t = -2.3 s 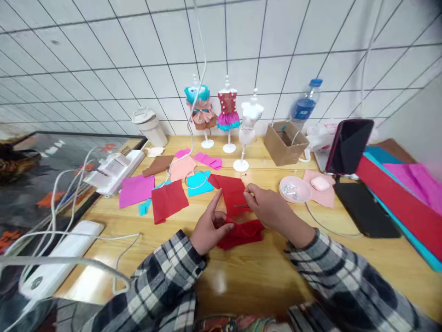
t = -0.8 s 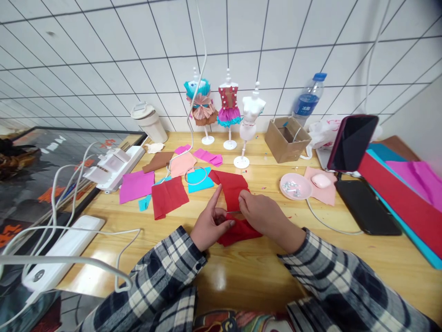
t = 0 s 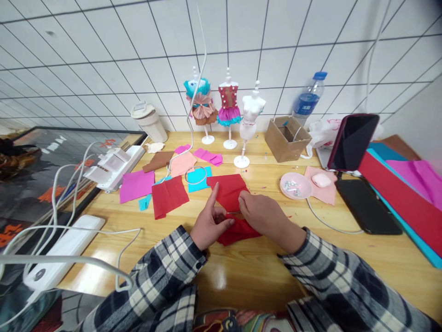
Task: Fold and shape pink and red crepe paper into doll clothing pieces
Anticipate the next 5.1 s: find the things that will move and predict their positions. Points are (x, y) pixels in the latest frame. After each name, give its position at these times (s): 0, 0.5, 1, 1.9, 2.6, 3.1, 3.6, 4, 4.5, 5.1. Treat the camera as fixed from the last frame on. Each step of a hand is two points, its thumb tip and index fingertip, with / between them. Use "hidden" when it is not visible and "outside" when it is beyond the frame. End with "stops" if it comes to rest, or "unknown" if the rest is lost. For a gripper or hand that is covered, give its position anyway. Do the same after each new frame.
black thread snips: (235, 212) (231, 213) (246, 205) (243, 224) (261, 206) (253, 228) (250, 203) (236, 184) (249, 179) (249, 179)
red crepe paper rectangle: (238, 231) (238, 232) (243, 240) (226, 204) (238, 223) (233, 215) (225, 210) stops
red crepe paper offcut: (229, 190) (229, 189) (227, 188) (144, 150) (163, 152) stops
left hand: (236, 221)/(215, 187) (236, 221)/(216, 187) (233, 225)/(233, 215) (152, 159)/(136, 150) (227, 229)/(237, 212) (218, 225)/(224, 202) (234, 249)/(238, 213) (237, 255)/(242, 219) (196, 204)/(198, 191) (190, 188)/(190, 173)
right hand: (242, 200)/(245, 204) (238, 200)/(240, 204) (238, 208)/(239, 189) (250, 225)/(236, 217) (265, 206)/(252, 199) (266, 227)/(246, 220) (250, 204)/(241, 190) (241, 189)/(236, 182) (238, 216)/(229, 205) (244, 213)/(234, 206)

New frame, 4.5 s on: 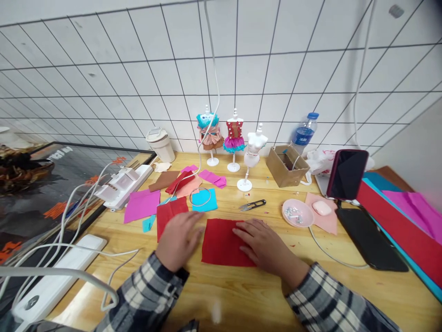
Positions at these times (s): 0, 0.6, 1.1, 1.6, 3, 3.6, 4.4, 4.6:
peach-pink crepe paper sheet: (190, 186) (190, 186) (190, 186) (190, 186) (203, 223) (239, 239) (234, 270) (234, 278)
magenta crepe paper rectangle: (142, 205) (142, 205) (144, 200) (153, 199) (146, 205) stops
left hand: (201, 228)/(204, 214) (196, 210)/(196, 195) (152, 208)/(147, 209) (152, 201)/(150, 189) (204, 208)/(205, 204) (235, 246)/(241, 219) (207, 272)/(198, 261) (202, 268)/(200, 253)
right hand: (243, 243)/(233, 230) (249, 240)/(239, 231) (250, 240)/(239, 231) (250, 239)/(240, 231) (249, 235)/(241, 224) (246, 234)/(246, 232) (263, 254)/(261, 233) (266, 268)/(271, 268)

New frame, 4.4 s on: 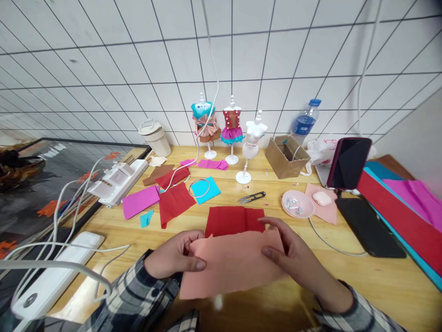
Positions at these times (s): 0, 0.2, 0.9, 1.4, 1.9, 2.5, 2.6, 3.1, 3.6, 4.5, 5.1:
black thread snips: (252, 197) (252, 197) (252, 197) (252, 197) (252, 197) (252, 197) (252, 197) (250, 198) (252, 195) (236, 244) (238, 246)
peach-pink crepe paper sheet: (233, 263) (233, 270) (232, 260) (231, 266) (230, 267) (232, 262) (232, 259) (196, 281) (204, 236) (212, 233) (214, 235)
left hand: (206, 267)/(197, 255) (201, 262)/(199, 247) (204, 243)/(199, 248) (203, 250)/(200, 250) (203, 247)/(199, 247) (204, 239)/(198, 241) (206, 239)/(200, 243) (192, 258)/(185, 266) (192, 205)/(193, 209) (209, 222)/(211, 207) (213, 223)/(214, 206)
right hand: (263, 247)/(261, 225) (266, 260)/(270, 260) (269, 249)/(264, 243) (269, 249)/(264, 248) (265, 246)/(264, 247) (267, 241)/(267, 244) (267, 236)/(267, 239) (261, 199)/(250, 197) (257, 197)/(254, 198) (241, 240)/(230, 271) (240, 238)/(238, 260)

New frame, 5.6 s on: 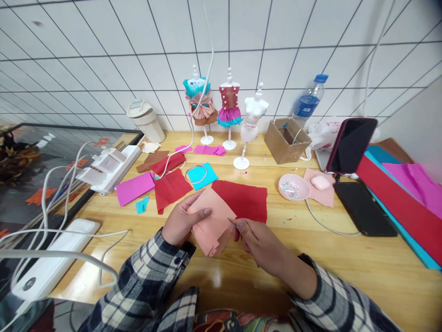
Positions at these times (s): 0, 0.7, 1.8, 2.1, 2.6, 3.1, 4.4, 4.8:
peach-pink crepe paper sheet: (211, 220) (212, 220) (213, 221) (214, 221) (215, 222) (216, 224) (228, 228) (229, 229)
left hand: (212, 210)/(210, 191) (211, 210)/(210, 190) (212, 211)/(209, 188) (213, 212)/(209, 188) (214, 213)/(211, 198) (215, 216)/(216, 209) (226, 226)/(224, 198) (228, 226)/(219, 190)
right hand: (237, 219)/(238, 242) (237, 219)/(237, 242) (240, 219)/(234, 237) (238, 219)/(236, 240) (237, 220)/(240, 240) (236, 219)/(237, 239) (241, 220)/(246, 234) (240, 221)/(249, 234)

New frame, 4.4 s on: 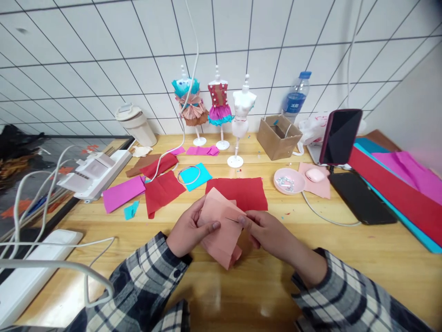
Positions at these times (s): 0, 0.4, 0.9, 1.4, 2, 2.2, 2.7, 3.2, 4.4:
left hand: (221, 223)/(218, 196) (223, 223)/(212, 189) (222, 223)/(210, 186) (222, 222)/(209, 186) (222, 221)/(207, 184) (223, 222)/(207, 185) (218, 216)/(204, 185) (222, 219)/(204, 186) (227, 222)/(208, 188)
right hand: (236, 217)/(243, 233) (235, 218)/(246, 232) (236, 217)/(243, 230) (236, 217)/(243, 230) (238, 215)/(241, 230) (238, 216)/(241, 229) (243, 210)/(248, 223) (244, 216)/(254, 231) (235, 220)/(246, 231)

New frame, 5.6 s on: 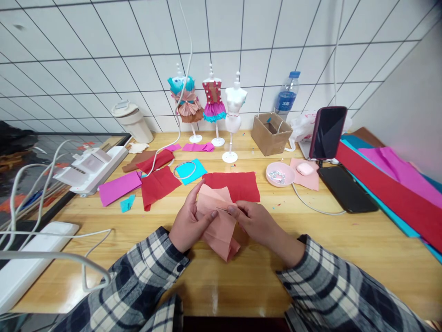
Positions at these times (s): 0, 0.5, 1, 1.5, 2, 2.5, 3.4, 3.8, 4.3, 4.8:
right hand: (227, 207)/(236, 222) (228, 207)/(236, 220) (229, 206)/(237, 221) (229, 208)/(238, 221) (229, 209)/(238, 221) (227, 208)/(236, 223) (226, 209)/(230, 221) (227, 207)/(235, 222) (226, 209)/(226, 218) (226, 209)/(227, 220)

